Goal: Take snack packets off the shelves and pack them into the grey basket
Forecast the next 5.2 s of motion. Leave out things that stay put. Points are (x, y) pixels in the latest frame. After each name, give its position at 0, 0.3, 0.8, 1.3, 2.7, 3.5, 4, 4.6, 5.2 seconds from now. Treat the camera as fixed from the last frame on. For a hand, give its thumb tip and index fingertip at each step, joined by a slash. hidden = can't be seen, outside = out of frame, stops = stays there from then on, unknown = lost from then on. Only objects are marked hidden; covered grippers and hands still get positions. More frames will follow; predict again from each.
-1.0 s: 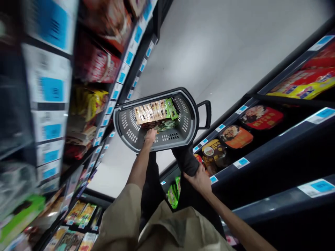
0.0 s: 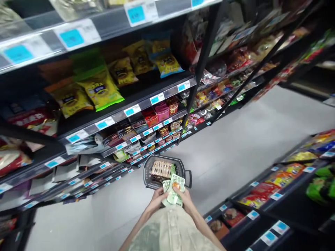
bunch of light green snack packets: (174, 190) (165, 217) (148, 246) (126, 238) (125, 242) outside outside outside outside
left hand: (169, 194)/(169, 191) (159, 219)/(160, 207) (138, 249)/(138, 232) (119, 249)/outside outside/(123, 238) outside/(127, 238) outside/(114, 245) outside/(125, 247) outside/(125, 243)
right hand: (174, 187)/(173, 184) (164, 214)/(165, 207) (153, 241)/(158, 229) (155, 225)/(155, 221) (156, 230)/(158, 220) outside (152, 242)/(156, 228) (157, 246)/(165, 225) (153, 250)/(159, 227)

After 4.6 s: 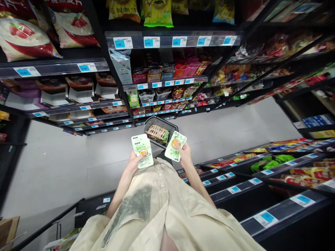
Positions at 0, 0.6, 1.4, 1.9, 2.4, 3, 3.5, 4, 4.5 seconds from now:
bunch of light green snack packets: (142, 151) (143, 150) (149, 150) (151, 153) (157, 154) (162, 149) (181, 139) (173, 140) (157, 148)
left hand: (147, 153)/(144, 146) (147, 152)/(145, 144) (150, 153)/(147, 146) (151, 156)/(148, 147) (152, 151)/(156, 150) (163, 153)/(159, 148) (179, 136)/(177, 137) (172, 138)/(168, 138) (156, 146)/(151, 144)
right hand: (175, 143)/(177, 139) (170, 146)/(172, 140) (171, 139)/(173, 136) (152, 149)/(156, 144) (156, 153)/(154, 150) (162, 151)/(161, 147) (181, 136)/(179, 135) (173, 139)/(174, 138) (159, 148)/(158, 147)

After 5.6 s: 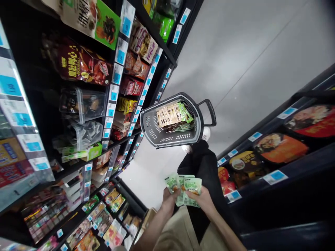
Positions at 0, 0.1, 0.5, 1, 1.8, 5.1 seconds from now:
bunch of light green snack packets: (184, 189) (185, 188) (183, 186) (181, 184) (188, 173) hidden
left hand: (182, 189)/(180, 183) (183, 189)/(181, 182) (180, 189)/(177, 178) (177, 186)/(176, 180) (168, 170)/(180, 167) (127, 98)/(128, 97)
right hand: (186, 190)/(187, 186) (187, 190)/(188, 185) (185, 187)/(186, 183) (182, 185)/(184, 182) (189, 174)/(192, 170) unknown

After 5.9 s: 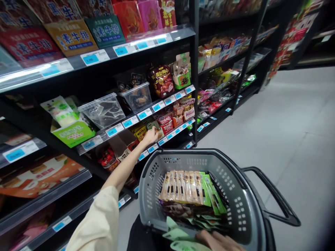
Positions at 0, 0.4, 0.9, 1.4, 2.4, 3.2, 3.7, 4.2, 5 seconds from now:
bunch of light green snack packets: hidden (188, 226) (198, 186) (166, 174) (163, 165) (170, 166) (167, 170) (168, 173) (173, 162)
left hand: (157, 133)/(157, 131) (162, 137)/(158, 135) (160, 145)/(162, 144) (161, 171)/(154, 152) (156, 158)/(151, 150) (156, 158)/(162, 152) (149, 157)/(162, 155) (162, 173)/(164, 156) (171, 164)/(169, 155)

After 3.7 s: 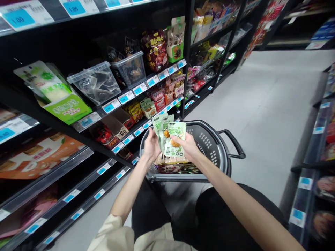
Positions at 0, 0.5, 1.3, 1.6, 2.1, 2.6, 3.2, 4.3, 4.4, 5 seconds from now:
bunch of light green snack packets: (170, 135) (172, 136) (174, 129) (174, 142) (167, 136) (163, 130) (161, 123) (146, 100) (146, 103) (150, 99)
left hand: (155, 125)/(164, 124) (169, 135)/(166, 125) (173, 129)/(169, 124) (176, 139)/(173, 135) (167, 134)/(164, 130) (162, 131)/(147, 124) (166, 127)/(163, 120) (149, 104)/(147, 102) (150, 105)/(147, 103) (152, 104)/(151, 101)
right hand: (171, 136)/(171, 132) (172, 139)/(169, 134) (172, 138)/(173, 129) (175, 147)/(171, 137) (169, 142)/(175, 127) (170, 128)/(174, 127) (169, 127)/(171, 125) (158, 144)/(158, 143) stops

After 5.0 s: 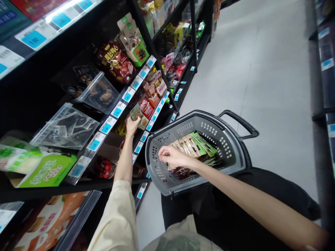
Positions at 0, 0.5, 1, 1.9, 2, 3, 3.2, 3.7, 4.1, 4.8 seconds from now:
bunch of light green snack packets: (136, 112) (135, 114) (140, 118) (141, 117) (141, 117) (135, 118) stops
light green snack packet with orange picture: hidden hidden hidden hidden hidden hidden hidden hidden (195, 161) (179, 140)
left hand: (139, 117)/(137, 114) (139, 118)/(133, 114) (138, 115)/(136, 110) (142, 118)/(137, 110) (142, 119)/(136, 110) (182, 154)/(181, 151) (185, 166)/(187, 162) (191, 169)/(191, 167) unknown
right hand: (160, 158)/(159, 158) (158, 162)/(156, 162) (159, 160)/(157, 160) (192, 133)/(191, 132) (193, 133)/(192, 132) (202, 146)/(196, 141) (210, 150)/(202, 144) (205, 169)/(205, 165) (193, 150)/(194, 152) (179, 128)/(179, 128)

